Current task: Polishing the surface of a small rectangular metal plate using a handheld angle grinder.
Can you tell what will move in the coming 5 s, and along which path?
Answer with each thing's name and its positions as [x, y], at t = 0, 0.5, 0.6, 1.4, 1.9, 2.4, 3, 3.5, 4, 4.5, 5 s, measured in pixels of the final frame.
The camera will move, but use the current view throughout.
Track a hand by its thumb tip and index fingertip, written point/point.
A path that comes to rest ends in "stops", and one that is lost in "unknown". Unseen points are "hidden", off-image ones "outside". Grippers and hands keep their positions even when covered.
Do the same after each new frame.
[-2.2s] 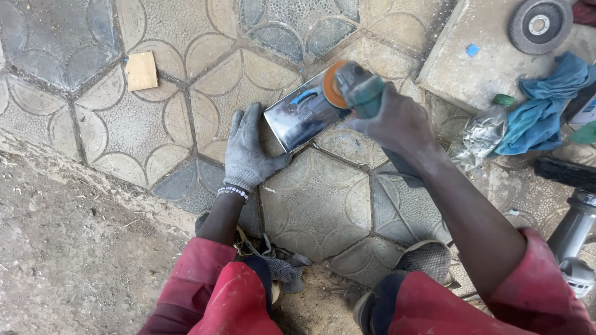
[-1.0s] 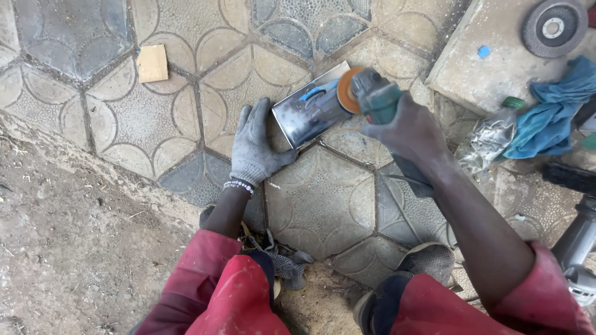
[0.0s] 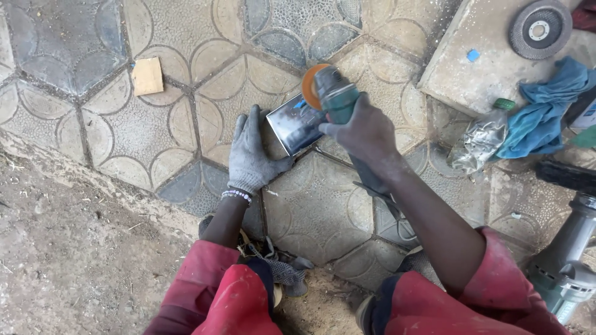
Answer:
green angle grinder with orange disc: [344, 112] [339, 114] [317, 128] [344, 113] [346, 116] [339, 125] [357, 123] [363, 123] [366, 108] [369, 109] [378, 125]
right hand: [323, 126]/[349, 109] [320, 129]/[343, 109] [300, 150]/[316, 130] [328, 130]/[349, 111] [329, 134]/[349, 115] [321, 142]/[341, 121] [341, 142]/[363, 122] [343, 141]/[365, 120] [349, 127]/[371, 105] [345, 132]/[365, 106] [349, 147]/[373, 121]

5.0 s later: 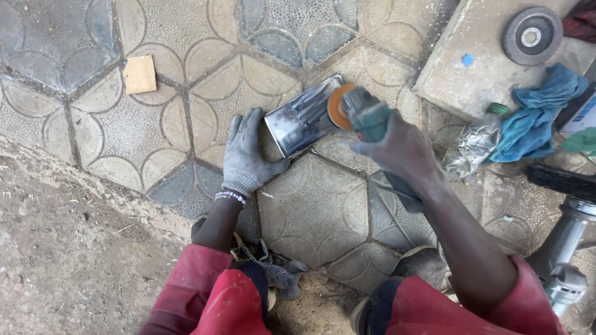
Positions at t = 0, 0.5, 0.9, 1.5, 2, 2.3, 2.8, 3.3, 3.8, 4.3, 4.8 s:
green angle grinder with orange disc: [374, 128] [334, 128] [309, 137] [305, 137] [320, 141] [353, 122] [355, 126] [356, 132] [363, 128] [355, 112] [382, 137]
right hand: [345, 149]/[369, 123] [307, 149]/[341, 124] [296, 158]/[316, 137] [291, 156]/[311, 137] [299, 162]/[319, 144] [333, 139]/[355, 121] [335, 144]/[357, 126] [335, 149]/[361, 131] [340, 145]/[364, 127] [336, 131]/[360, 112] [356, 161]/[377, 136]

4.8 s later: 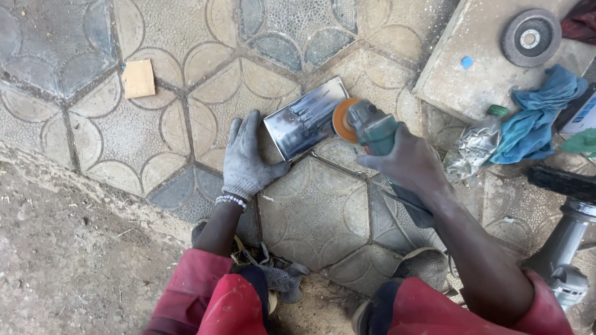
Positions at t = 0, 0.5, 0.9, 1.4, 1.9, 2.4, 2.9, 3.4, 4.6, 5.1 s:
green angle grinder with orange disc: [383, 140] [374, 124] [372, 120] [341, 144] [337, 133] [332, 122] [352, 110] [343, 138] [349, 158] [362, 120]
right hand: [356, 165]/[377, 139] [340, 144]/[365, 120] [339, 139]/[360, 114] [320, 165]/[340, 146] [317, 150]/[338, 128] [316, 141]/[336, 120] [333, 130]/[355, 108] [321, 159]/[343, 139] [327, 175]/[352, 155] [339, 141]/[365, 120]

